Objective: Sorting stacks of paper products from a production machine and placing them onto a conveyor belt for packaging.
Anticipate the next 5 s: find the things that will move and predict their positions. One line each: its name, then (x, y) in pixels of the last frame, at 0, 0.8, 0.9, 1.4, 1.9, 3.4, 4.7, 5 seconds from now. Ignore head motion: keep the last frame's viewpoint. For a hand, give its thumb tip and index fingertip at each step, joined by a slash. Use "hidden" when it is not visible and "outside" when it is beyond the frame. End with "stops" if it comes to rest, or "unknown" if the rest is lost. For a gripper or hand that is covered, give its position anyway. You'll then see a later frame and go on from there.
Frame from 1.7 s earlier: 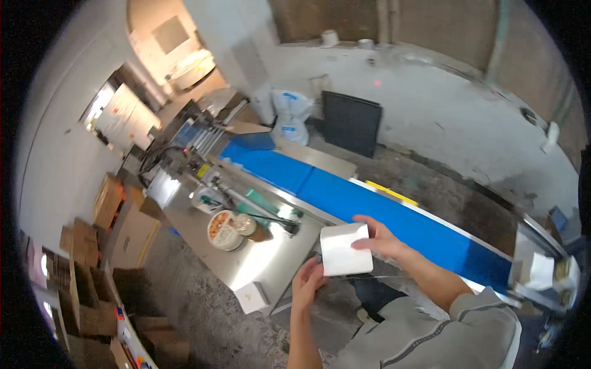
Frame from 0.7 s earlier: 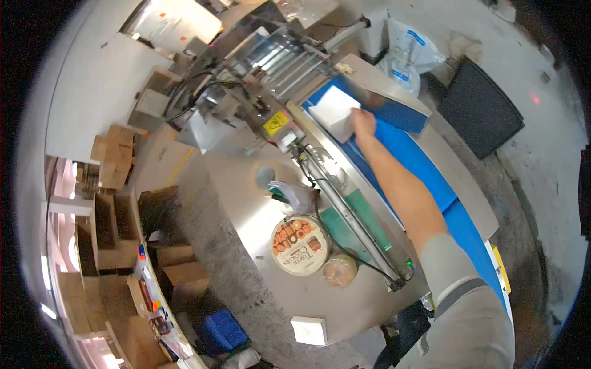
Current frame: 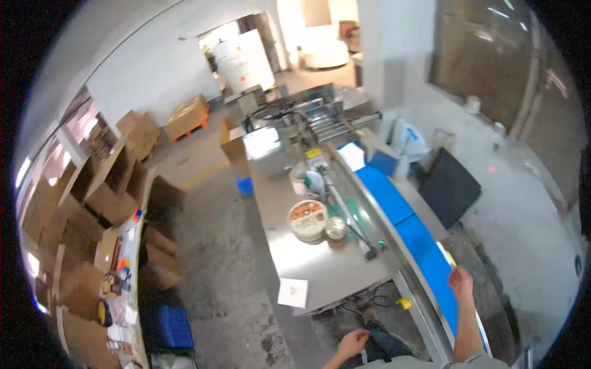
white napkin stack: hidden hidden hidden (511, 361) (453, 326) (367, 172) stops
white napkin stack: hidden hidden hidden hidden hidden hidden outside (500, 357)
left hand: (371, 336)/(371, 333) (501, 367)/(494, 361) outside (497, 364)/(496, 358) (437, 332)/(438, 317) (344, 339)/(343, 338) outside (486, 362)/(487, 349)

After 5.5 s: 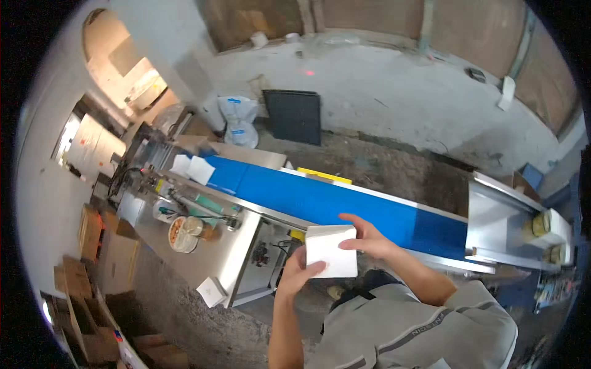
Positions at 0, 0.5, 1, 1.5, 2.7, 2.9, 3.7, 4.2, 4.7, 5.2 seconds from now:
white napkin stack: (331, 251) (245, 178) (218, 174) stops
gold tape-wrapped can: (539, 225) (539, 225) (539, 225) (539, 225) (539, 225) (539, 225) (539, 225) (539, 225) (539, 225) (540, 240)
left hand: (327, 264)/(319, 245) (277, 292)/(270, 285) (299, 303)/(293, 300) (294, 300)/(292, 301) (284, 297)/(285, 304) (310, 286)/(310, 296) (461, 317)/(461, 311) (516, 270)/(513, 269) (526, 243)/(523, 245) (546, 214)/(537, 208)
right hand: (345, 245)/(344, 218) (261, 175)/(267, 170) (226, 173)/(237, 171) (212, 158)/(221, 153) (293, 194)/(304, 201) (368, 236)/(375, 241) (481, 337)/(482, 333) (518, 306)/(518, 304) (542, 240)/(547, 228) (539, 244)/(542, 230)

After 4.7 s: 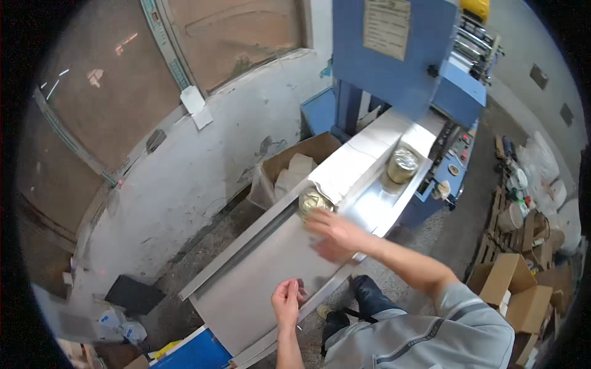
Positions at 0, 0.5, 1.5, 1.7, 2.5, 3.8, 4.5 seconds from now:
white napkin stack with gold logo: (330, 182) (327, 195) (317, 193) (266, 217) (278, 246) (277, 243) (279, 238)
gold tape-wrapped can: (314, 205) (332, 232) (338, 236) (324, 208) (325, 191) stops
left hand: (297, 283)/(300, 283) (306, 200)/(292, 204) (287, 201)/(284, 197) (238, 239)/(233, 226) (287, 271)/(262, 263) (283, 263)/(278, 262) (282, 263)/(280, 255)
right hand: (323, 245)/(314, 226) (326, 249)/(311, 234) (335, 256)/(317, 240) (329, 229)/(312, 206) (292, 234)/(291, 228) (299, 250)/(293, 212) (299, 251)/(292, 213)

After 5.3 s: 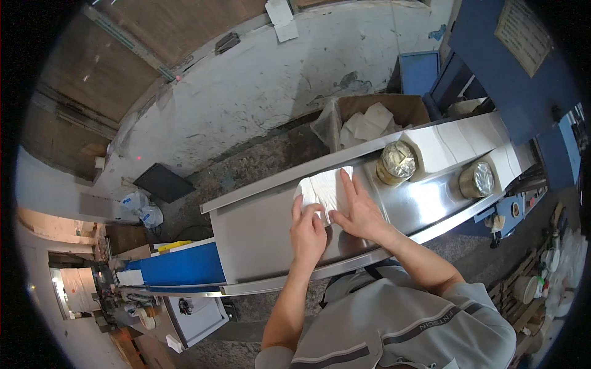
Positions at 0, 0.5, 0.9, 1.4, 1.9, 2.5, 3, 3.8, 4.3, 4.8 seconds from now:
left hand: (325, 216)/(322, 212) (317, 215)/(315, 207) (317, 218)/(320, 208) (328, 210)/(320, 206) (320, 213)/(319, 196) (324, 212)/(318, 206) (332, 211)/(330, 209) (329, 211)/(322, 212) (321, 214)/(322, 209) (334, 212)/(328, 208)

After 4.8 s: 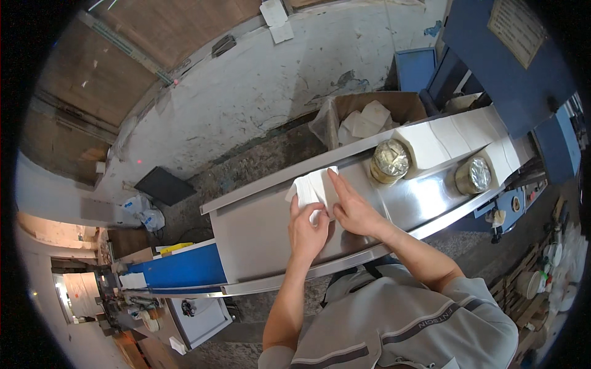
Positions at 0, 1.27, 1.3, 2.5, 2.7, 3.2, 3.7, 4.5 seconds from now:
white napkin stack with gold logo: (314, 193) (312, 194) (312, 194) (311, 194) (311, 194) (312, 199) (299, 206) (306, 189)
left hand: (328, 212)/(323, 208) (317, 216)/(317, 209) (317, 215)/(317, 209) (323, 212)/(316, 208) (319, 213)/(308, 202) (276, 204)/(280, 199) (282, 203)/(291, 195) (271, 191)/(283, 184)
right hand: (340, 207)/(337, 170) (335, 208)/(337, 169) (335, 208)/(337, 169) (334, 211)/(333, 171) (332, 211)/(332, 171) (333, 182)/(325, 177) (306, 197)/(305, 186) (343, 171)/(312, 173)

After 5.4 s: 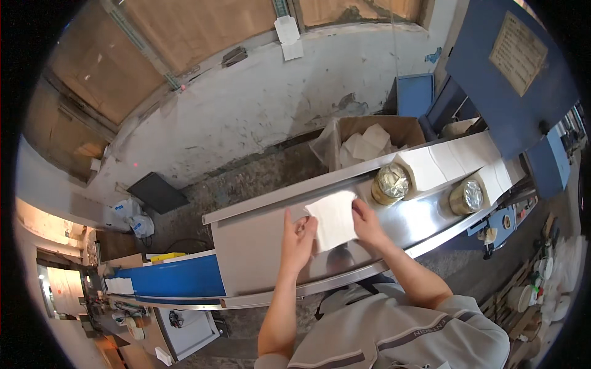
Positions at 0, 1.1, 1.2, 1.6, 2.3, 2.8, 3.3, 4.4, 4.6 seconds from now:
white napkin stack with gold logo: (332, 220) (327, 214) (335, 212) (321, 219) (339, 266) (327, 308) (226, 334) (137, 285) (141, 287)
left hand: (316, 222)/(293, 213) (348, 247)/(322, 205) (353, 243)/(318, 197) (295, 221)/(296, 208) (321, 249)/(305, 232) (314, 321)/(295, 294) (218, 349)/(208, 327) (180, 342)/(183, 345) (179, 339)/(182, 342)
right hand: (350, 210)/(350, 198) (342, 199)/(331, 200) (353, 194)/(333, 199) (365, 193)/(329, 202) (354, 258)/(351, 241) (342, 306)/(339, 283) (225, 330)/(232, 307) (135, 282)/(142, 274) (138, 284)/(147, 276)

